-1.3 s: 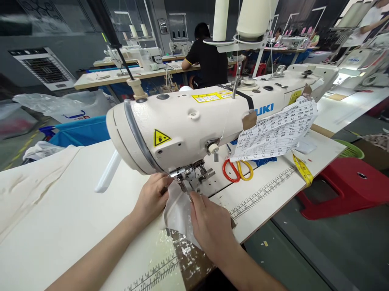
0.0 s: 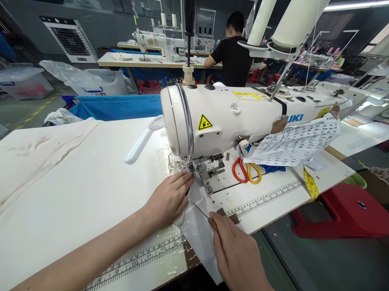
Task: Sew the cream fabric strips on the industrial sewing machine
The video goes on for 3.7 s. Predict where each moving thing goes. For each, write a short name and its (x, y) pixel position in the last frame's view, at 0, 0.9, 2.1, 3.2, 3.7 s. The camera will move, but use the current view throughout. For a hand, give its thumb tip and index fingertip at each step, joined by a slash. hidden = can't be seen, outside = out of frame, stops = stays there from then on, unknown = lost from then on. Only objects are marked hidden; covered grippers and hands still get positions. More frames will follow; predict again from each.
sheer white fabric piece: (198, 222) (199, 219) (195, 207) (200, 193) (198, 191)
wooden-handled awl: (211, 221) (206, 214) (205, 213) (230, 217) (225, 219)
left hand: (188, 192)/(196, 179) (192, 201)/(200, 182) (194, 200)/(198, 184) (192, 204)/(198, 185) (191, 199)/(196, 181)
right hand: (220, 230)/(209, 215) (215, 221)/(204, 208) (211, 219)/(200, 208) (224, 220)/(217, 212) (224, 221)/(217, 211)

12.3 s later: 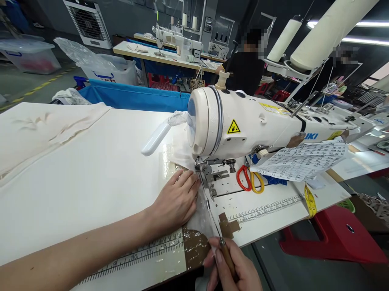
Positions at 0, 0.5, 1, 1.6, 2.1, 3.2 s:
sheer white fabric piece: (202, 214) (206, 215) (200, 213) (201, 199) stops
left hand: (196, 197)/(201, 181) (194, 189)/(199, 179) (194, 174)/(196, 177) (195, 174)/(197, 177) (196, 175)/(195, 178) (196, 174)/(194, 174)

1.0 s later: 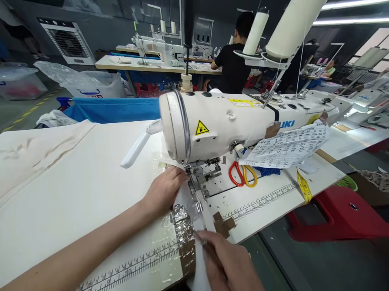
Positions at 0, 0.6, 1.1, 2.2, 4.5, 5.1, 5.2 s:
sheer white fabric piece: (193, 217) (193, 202) (192, 203) (193, 205) (205, 237) (197, 237) (197, 237)
wooden-handled awl: hidden (199, 197) (199, 199) (199, 196) (224, 236) (216, 221) (214, 217)
left hand: (184, 178)/(187, 181) (185, 178)/(187, 181) (185, 178)/(186, 181) (186, 177)/(185, 178) (181, 185)/(189, 179) stops

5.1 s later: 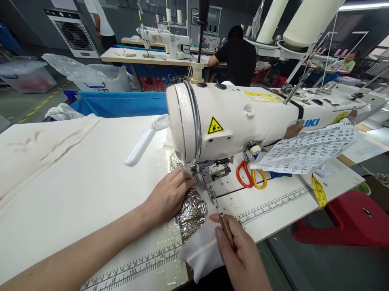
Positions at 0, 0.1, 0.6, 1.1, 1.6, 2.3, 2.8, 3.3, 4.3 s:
sheer white fabric piece: (204, 241) (204, 241) (200, 232) (195, 227) (174, 242) (190, 204) stops
wooden-handled awl: (224, 224) (222, 220) (216, 210) (213, 209) (180, 234) (206, 195) stops
left hand: (187, 185)/(198, 181) (187, 186)/(198, 184) (189, 190)/(200, 186) (187, 188)/(195, 180) (192, 178)/(192, 187) (188, 172)/(190, 178) (189, 172)/(190, 177) (191, 174)/(191, 177) (185, 173)/(186, 177)
right hand: (217, 226)/(210, 217) (216, 223)/(208, 216) (211, 212)/(203, 208) (210, 211)/(201, 209) (186, 244)/(171, 226) (210, 202)/(203, 191) stops

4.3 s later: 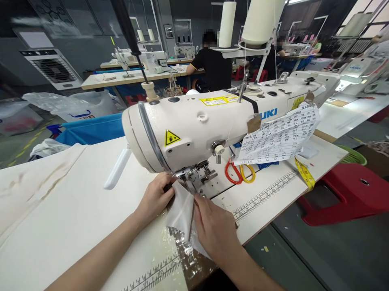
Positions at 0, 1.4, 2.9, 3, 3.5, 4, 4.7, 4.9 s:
sheer white fabric piece: (182, 212) (195, 239) (191, 225) (190, 223) (187, 220) (194, 212) (192, 204) (193, 202)
wooden-handled awl: (195, 200) (217, 249) (198, 220) (197, 218) (198, 221) (222, 230) (226, 227) (223, 224)
left hand: (173, 184)/(176, 187) (181, 207)/(190, 191) (184, 209)/(188, 191) (182, 206)/(187, 189) (180, 204)/(187, 190) (187, 211)/(190, 192) (187, 216)/(191, 196) (188, 217)/(192, 195)
right hand: (199, 207)/(193, 196) (228, 256)/(210, 241) (208, 227)/(195, 214) (205, 224)/(194, 213) (205, 229)/(194, 216) (221, 233)/(211, 222) (220, 230)/(212, 220) (221, 229)/(217, 212)

